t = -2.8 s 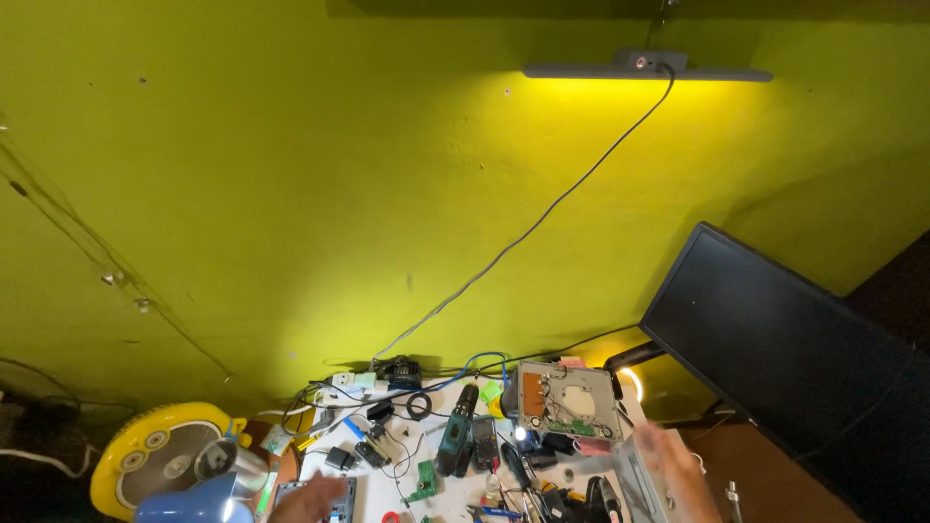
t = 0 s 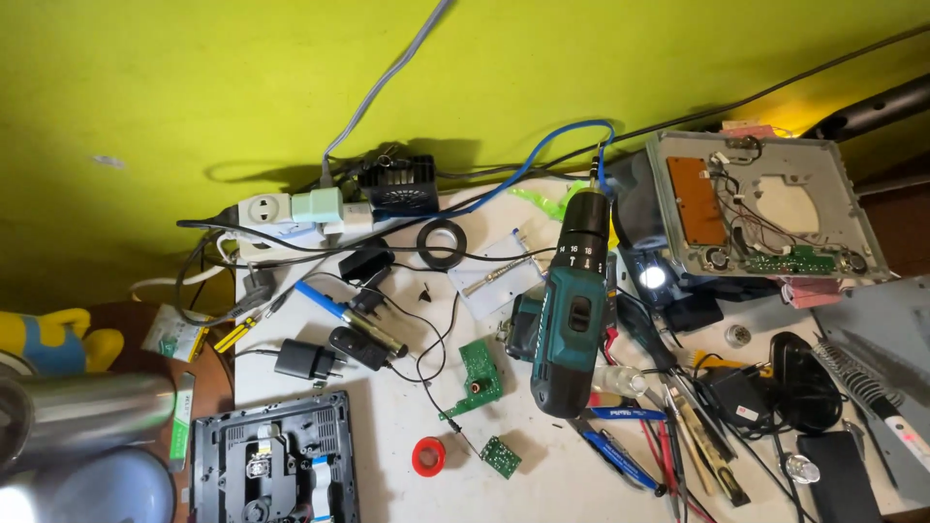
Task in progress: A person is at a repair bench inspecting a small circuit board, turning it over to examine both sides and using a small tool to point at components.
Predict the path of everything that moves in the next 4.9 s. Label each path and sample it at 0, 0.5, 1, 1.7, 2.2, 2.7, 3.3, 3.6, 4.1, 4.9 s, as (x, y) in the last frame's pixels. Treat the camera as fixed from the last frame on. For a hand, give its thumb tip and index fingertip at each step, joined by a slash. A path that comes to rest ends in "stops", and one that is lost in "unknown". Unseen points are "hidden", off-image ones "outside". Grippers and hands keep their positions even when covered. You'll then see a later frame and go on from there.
small rectangular circuit board with yellow transformer: (500, 456) (500, 456) (500, 456) (501, 447) (498, 456) (500, 456) (504, 462) (506, 461) (479, 461) (463, 445)
L-shaped green circuit board with copper coils: (478, 378) (478, 378) (478, 378) (478, 378) (478, 378) (478, 378) (478, 378) (478, 378) (476, 377) (501, 414)

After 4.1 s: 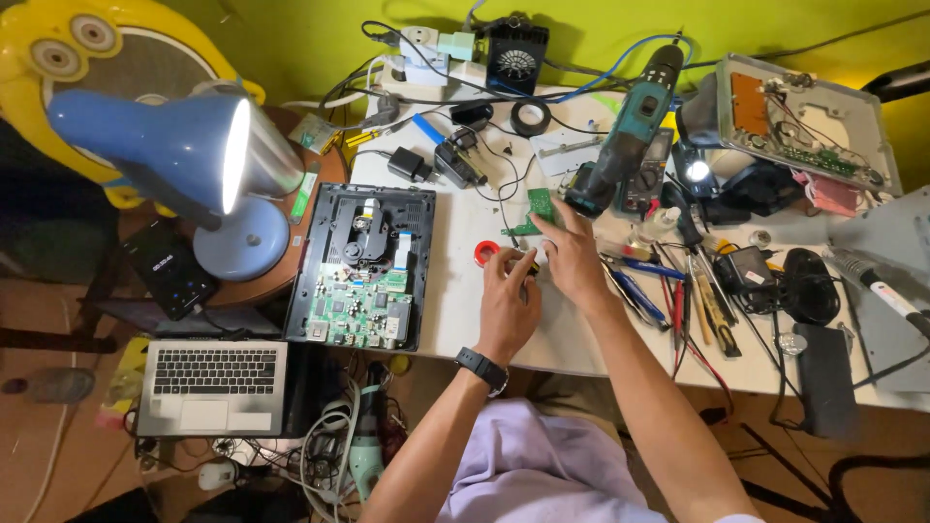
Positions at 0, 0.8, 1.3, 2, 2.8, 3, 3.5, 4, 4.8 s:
small rectangular circuit board with yellow transformer: (529, 269) (515, 261) (509, 255) hidden hidden hidden hidden hidden (513, 258)
L-shaped green circuit board with copper coils: (539, 212) (552, 238) (557, 240) (559, 261) (553, 262) (556, 263) (554, 263) (554, 264) (564, 263)
right hand: (547, 243)/(534, 216) (548, 250)/(550, 224) (556, 252)/(560, 228) (590, 266)/(581, 253) (585, 262)/(574, 247) (587, 262)/(575, 247) (586, 262)/(574, 247) (585, 259)/(571, 251) (602, 258)/(569, 267)

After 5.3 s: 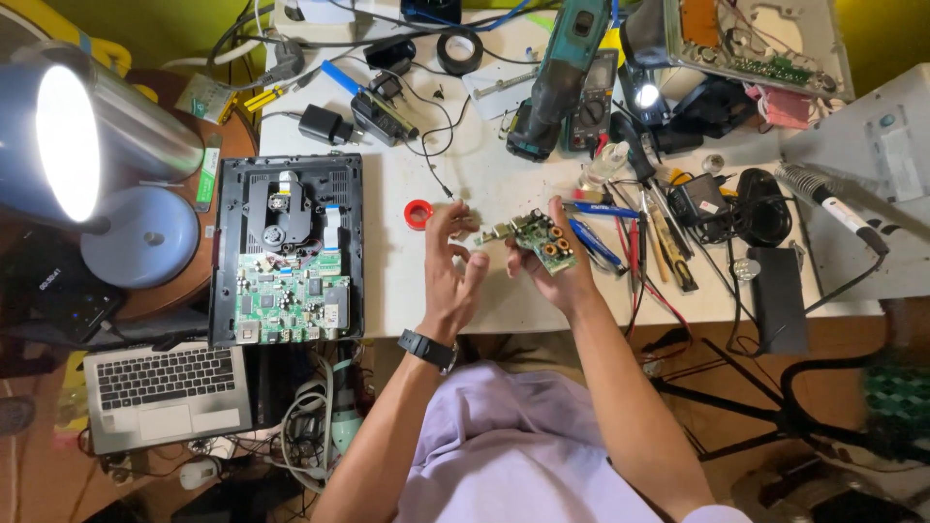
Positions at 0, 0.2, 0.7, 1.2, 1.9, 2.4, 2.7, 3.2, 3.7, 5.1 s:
L-shaped green circuit board with copper coils: (536, 238) (536, 243) (511, 260) (515, 262) (509, 262) (508, 264) (513, 260) (509, 264) (488, 269) (557, 160)
left hand: (484, 257)/(462, 208) (500, 266)/(487, 220) (487, 264)/(486, 240) (501, 261)/(495, 238) (502, 275)/(490, 236) (509, 280)/(494, 238) (511, 277)/(493, 237) (480, 262)/(484, 228) (457, 253)/(476, 219) (536, 115)/(535, 73)
right hand: (555, 200)/(513, 231) (540, 200)/(509, 243) (511, 223)/(500, 252) (518, 240)/(506, 234) (523, 246)/(509, 228) (521, 246)/(503, 229) (531, 241)/(516, 225) (534, 250)/(524, 232) (522, 252)/(514, 235) (619, 152)/(604, 135)

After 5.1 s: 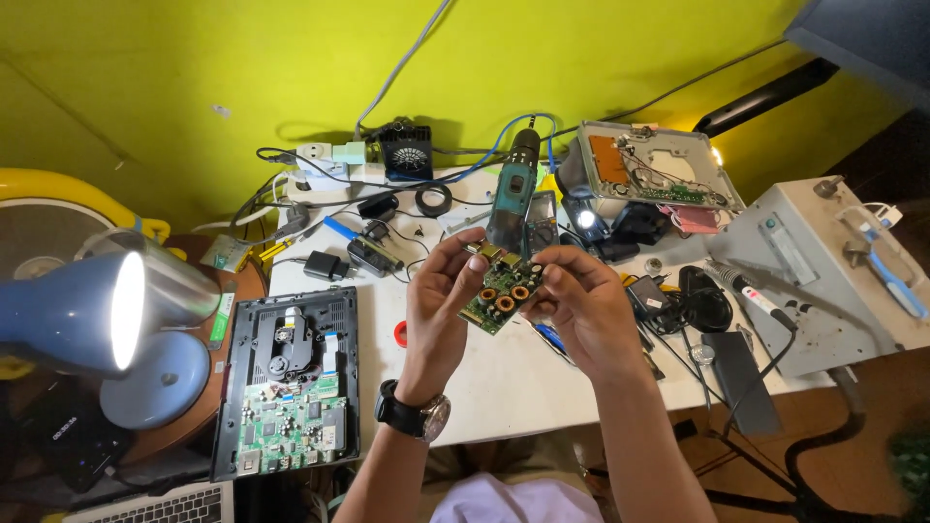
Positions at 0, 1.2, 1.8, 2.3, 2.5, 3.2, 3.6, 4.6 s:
L-shaped green circuit board with copper coils: (503, 286) (502, 292) (516, 295) (514, 272) (519, 269) (509, 274) (512, 274) (457, 327)
left hand: (478, 260)/(477, 230) (490, 266)/(496, 236) (474, 273)/(470, 248) (462, 278)/(449, 265) (470, 287)/(452, 270) (486, 308)/(474, 268) (486, 302)/(483, 272) (444, 343)/(434, 323)
right hand: (550, 276)/(539, 263) (558, 283)/(545, 269) (570, 274)/(546, 254) (555, 297)/(538, 254) (558, 290)/(544, 253) (545, 270)/(537, 253) (546, 273)/(535, 261) (465, 350)/(479, 321)

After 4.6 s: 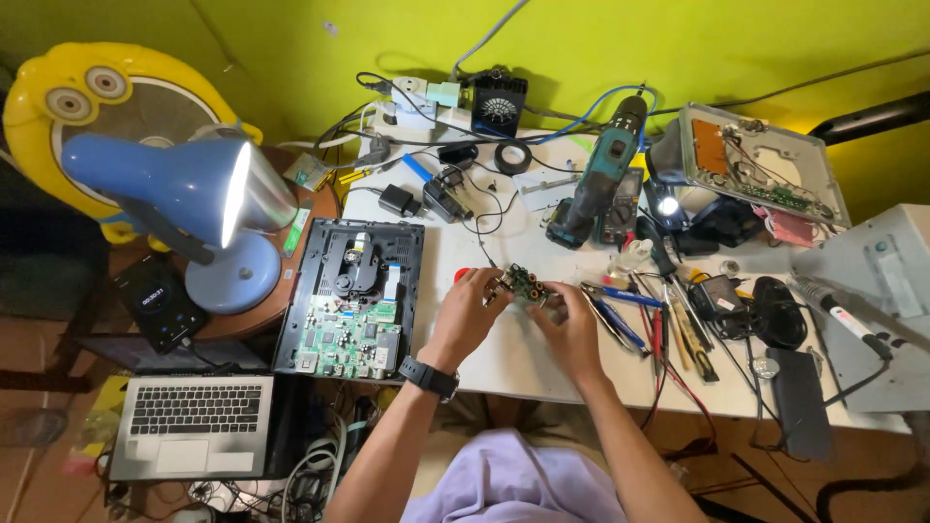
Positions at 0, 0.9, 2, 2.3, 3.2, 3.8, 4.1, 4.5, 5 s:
L-shaped green circuit board with copper coils: (523, 285) (422, 294) (406, 258) (415, 263) (432, 265) (438, 267) (427, 263) (412, 258) (412, 258)
left hand: (509, 296)/(501, 276) (411, 275)/(414, 262) (427, 260)/(405, 241) (433, 267)/(413, 249) (444, 268)/(440, 248) (456, 276)/(444, 249) (459, 277)/(451, 257) (481, 292)/(484, 284) (479, 288)/(479, 281)
right hand: (525, 308)/(544, 284) (431, 317)/(433, 295) (469, 325)/(462, 304) (469, 325)/(463, 305) (467, 322)/(461, 306) (470, 319)/(464, 304) (466, 321)/(461, 306) (482, 314)/(478, 307) (496, 301)/(503, 279)

